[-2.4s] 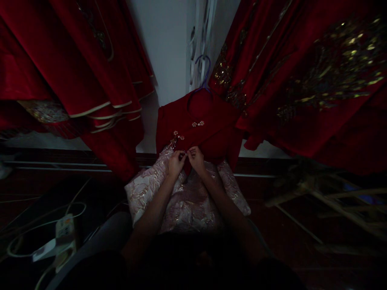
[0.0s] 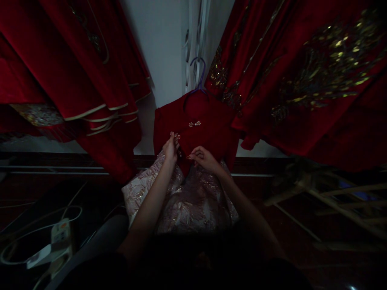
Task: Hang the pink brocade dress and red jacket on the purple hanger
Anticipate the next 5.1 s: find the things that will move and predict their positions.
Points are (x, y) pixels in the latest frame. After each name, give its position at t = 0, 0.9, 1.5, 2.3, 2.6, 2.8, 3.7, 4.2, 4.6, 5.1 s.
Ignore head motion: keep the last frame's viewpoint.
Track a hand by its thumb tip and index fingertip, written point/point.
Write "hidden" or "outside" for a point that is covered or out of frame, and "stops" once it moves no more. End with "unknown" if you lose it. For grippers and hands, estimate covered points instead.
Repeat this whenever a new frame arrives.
red jacket: (197, 130) (196, 130) (198, 134) (200, 135) (200, 136) (200, 135) (196, 138) (192, 111) (193, 109) (167, 148)
pink brocade dress: (186, 197) (186, 197) (186, 197) (186, 197) (186, 197) (186, 197) (186, 197) (186, 197) (189, 184) (192, 184)
left hand: (175, 134)/(177, 136) (177, 135)/(178, 135) (191, 121)/(195, 126) (198, 127)/(197, 125) (196, 128)/(198, 127) (196, 127)/(198, 126) (184, 130)/(182, 130) (173, 117)/(169, 113) (171, 117)/(167, 110) (165, 108)/(168, 112)
right hand: (190, 156)/(193, 154) (189, 158)/(192, 155) (195, 165)/(196, 163) (204, 169)/(206, 166) (209, 169)/(210, 166) (210, 168)/(209, 165) (185, 118)/(193, 114) (219, 115)/(223, 113) (222, 109)/(229, 113) (234, 109)/(235, 116)

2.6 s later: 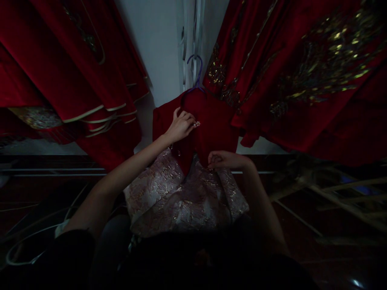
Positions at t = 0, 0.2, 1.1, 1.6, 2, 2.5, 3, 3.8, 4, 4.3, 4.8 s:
red jacket: (197, 135) (197, 134) (194, 136) (188, 109) (189, 108) (164, 147) stops
pink brocade dress: (187, 197) (187, 197) (187, 197) (187, 197) (188, 182) (191, 183) (190, 183) (194, 188) stops
left hand: (195, 127)/(197, 125) (194, 126)/(196, 125) (183, 129)/(181, 129) (171, 116)/(168, 112) (169, 116)/(165, 110) (164, 108)/(166, 111) (162, 110)/(162, 109) (198, 132)/(197, 131) (201, 129)/(200, 128) (199, 140)/(197, 138) (190, 144)/(188, 142)
right hand: (209, 168)/(209, 164) (209, 166)/(208, 163) (183, 117)/(191, 112) (217, 113)/(221, 110) (221, 106)/(227, 111) (233, 106)/(234, 114) (245, 107)/(244, 111) (233, 134)/(234, 137) (237, 133)/(237, 136) (243, 131)/(243, 135) (250, 126)/(247, 132)

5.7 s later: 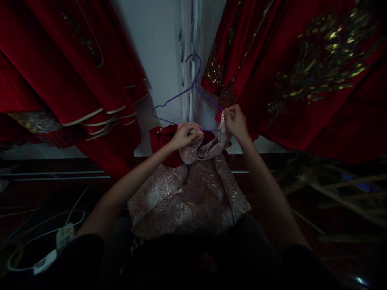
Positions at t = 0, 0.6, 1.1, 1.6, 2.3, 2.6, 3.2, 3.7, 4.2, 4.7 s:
red jacket: (165, 141) (165, 141) (165, 141) (165, 141) (164, 149) (161, 142) (171, 130) (175, 127) (171, 129) (170, 128)
left hand: (201, 132)/(200, 132) (148, 117)/(148, 120) (149, 114)/(149, 117) (168, 103)/(167, 105) (163, 129)/(163, 131) (153, 113)/(154, 115) (181, 92)/(176, 99) (184, 95)/(181, 99) (179, 104)/(174, 106) (179, 105)/(176, 106)
right hand: (225, 108)/(227, 111) (227, 106)/(228, 107) (229, 105)/(229, 106) (233, 103)/(233, 105) (231, 105)/(230, 107) (230, 105)/(230, 108) (230, 105)/(229, 108) (215, 110)/(218, 117) (194, 130)/(199, 128) (197, 119)/(203, 116)

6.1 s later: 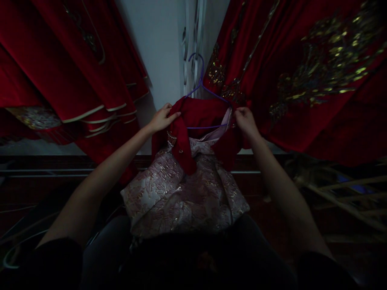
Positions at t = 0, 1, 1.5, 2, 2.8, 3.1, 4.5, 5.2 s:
red jacket: (193, 121) (195, 134) stops
left hand: (180, 114)/(177, 117) (196, 134)/(196, 127) (192, 129)/(187, 125) (194, 131)/(192, 128) (195, 134)/(196, 133) stops
right hand: (235, 111)/(236, 109) (201, 127)/(203, 123) (196, 131)/(197, 126) (197, 129)/(198, 126) (197, 131)/(199, 127) (197, 132)/(201, 127) (198, 133)/(200, 125) (197, 148)/(202, 141)

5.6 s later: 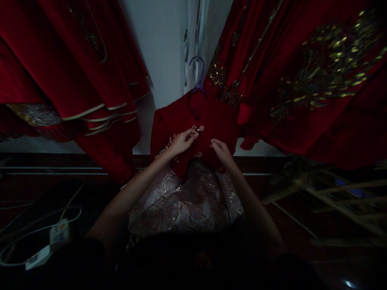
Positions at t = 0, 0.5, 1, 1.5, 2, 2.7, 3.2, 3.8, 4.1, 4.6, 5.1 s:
left hand: (198, 135)/(198, 138) (202, 144)/(202, 144) (194, 148)/(194, 150) (177, 143)/(172, 137) (177, 141)/(177, 137) (177, 142)/(177, 138) (177, 144)/(174, 140) (178, 161)/(181, 157) (179, 161)/(180, 158) stops
right hand: (210, 144)/(209, 147) (204, 144)/(209, 142) (189, 158)/(198, 148) (190, 160)/(194, 152) (180, 141)/(181, 136) (180, 138)/(177, 137) (182, 140)/(177, 138) (200, 152)/(196, 150) (196, 158)/(196, 156) stops

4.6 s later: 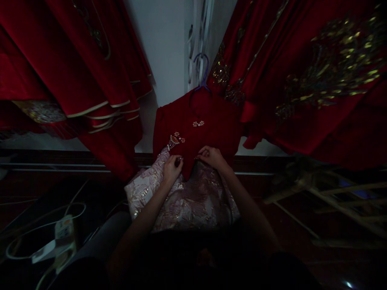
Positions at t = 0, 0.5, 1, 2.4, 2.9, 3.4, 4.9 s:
right hand: (198, 157)/(199, 154) (196, 159)/(198, 154) (196, 158)/(195, 156) (187, 160)/(186, 160) (187, 161)/(187, 160) (186, 161)/(187, 160) (189, 161)/(188, 158)

